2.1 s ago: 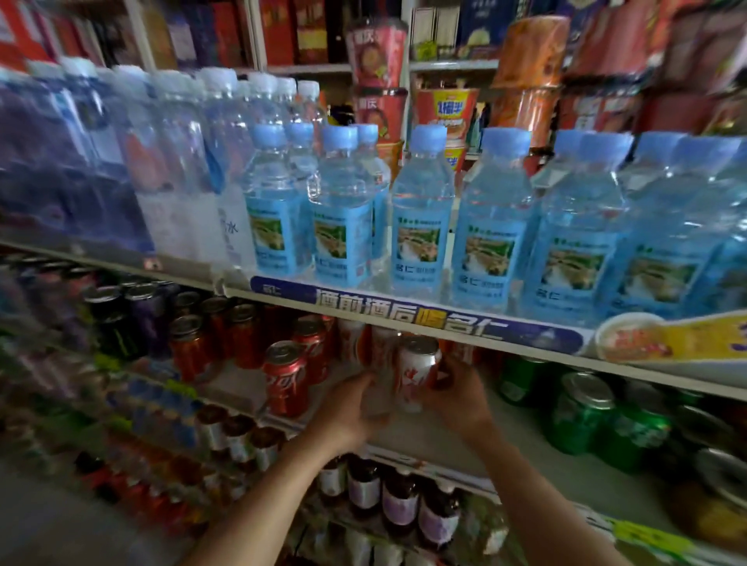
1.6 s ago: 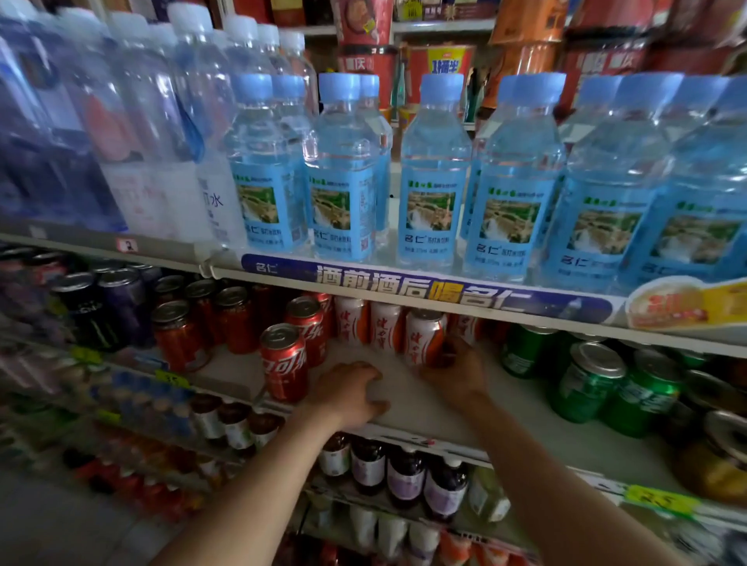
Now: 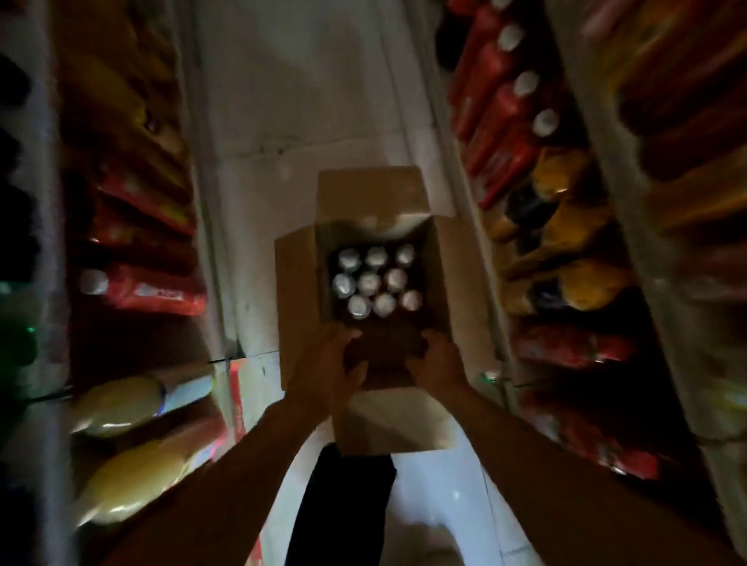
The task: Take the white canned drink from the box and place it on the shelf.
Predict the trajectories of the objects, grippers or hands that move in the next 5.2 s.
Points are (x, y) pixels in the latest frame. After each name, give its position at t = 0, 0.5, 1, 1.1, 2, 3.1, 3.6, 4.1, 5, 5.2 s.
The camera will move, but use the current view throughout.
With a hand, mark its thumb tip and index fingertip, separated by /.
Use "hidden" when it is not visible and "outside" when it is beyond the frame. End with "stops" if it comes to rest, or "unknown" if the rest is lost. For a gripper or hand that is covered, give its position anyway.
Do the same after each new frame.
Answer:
white and orange drink can: (411, 301) (406, 302) (488, 347) (600, 386) hidden hidden hidden hidden hidden hidden
white and orange drink can: (384, 305) (384, 305) (384, 305) (384, 305) (384, 305) (384, 305) (384, 305) (384, 305) (381, 306) (399, 316)
left hand: (370, 361)/(359, 337) (350, 338)/(348, 300) (482, 407)/(475, 331) (573, 453)/(553, 366) unknown
right hand: (406, 366)/(420, 338) (408, 296)/(410, 291) (477, 339)/(499, 333) (603, 387)/(637, 365) unknown

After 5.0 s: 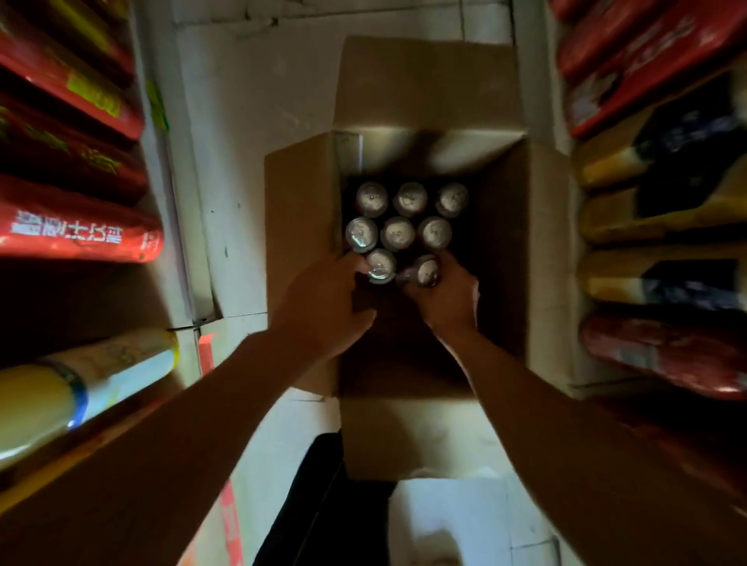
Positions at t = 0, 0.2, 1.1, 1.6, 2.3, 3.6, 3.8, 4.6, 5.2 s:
white and orange drink can: (424, 272) (553, 346) hidden hidden hidden hidden hidden hidden hidden
left hand: (376, 310)/(370, 264) (477, 435)/(475, 267) unknown
right hand: (402, 282)/(423, 253) (515, 342)/(561, 307) unknown

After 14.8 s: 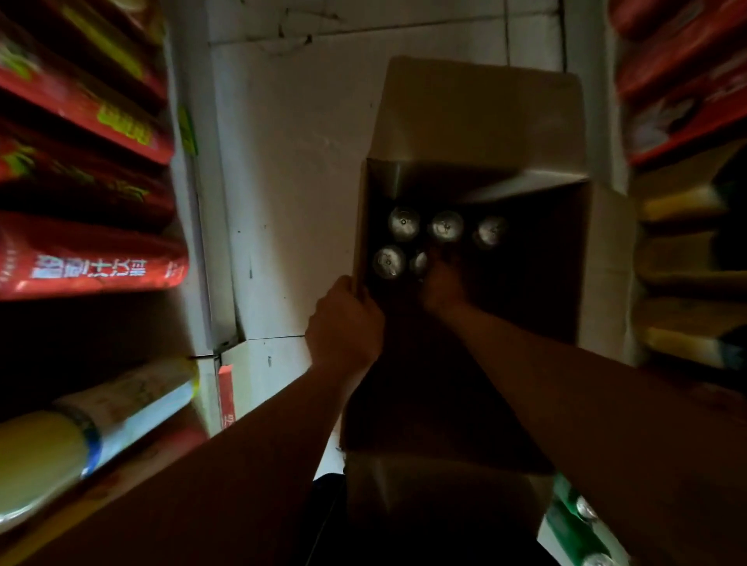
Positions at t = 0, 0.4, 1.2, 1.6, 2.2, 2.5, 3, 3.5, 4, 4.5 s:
white and orange drink can: (423, 264) (454, 307) hidden hidden hidden hidden hidden hidden hidden hidden
open cardboard box: (467, 309) (482, 325) hidden hidden hidden hidden hidden hidden hidden (511, 350)
left hand: (360, 283)/(358, 289) (372, 299)/(344, 297) unknown
right hand: (411, 258)/(418, 248) (441, 314)/(460, 280) unknown

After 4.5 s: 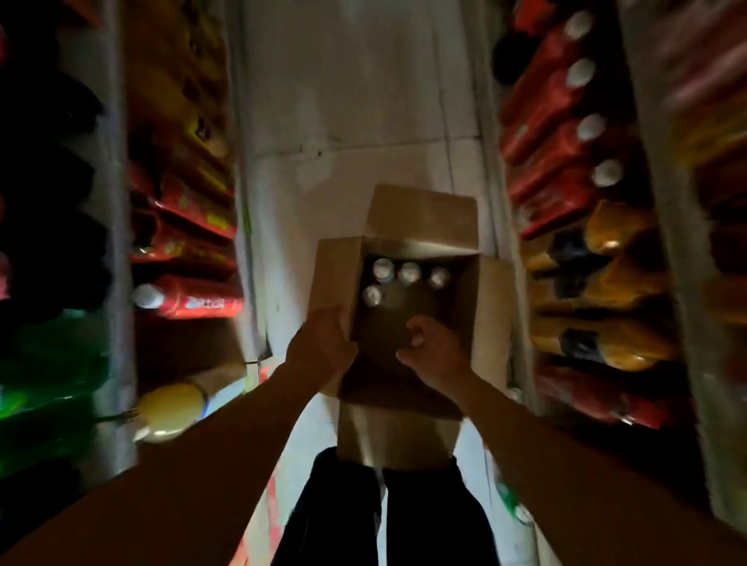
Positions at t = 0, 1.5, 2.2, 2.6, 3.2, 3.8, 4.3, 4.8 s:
open cardboard box: (406, 327) (479, 414) (479, 414) (479, 414) (479, 414) (479, 414) (479, 414) (411, 325)

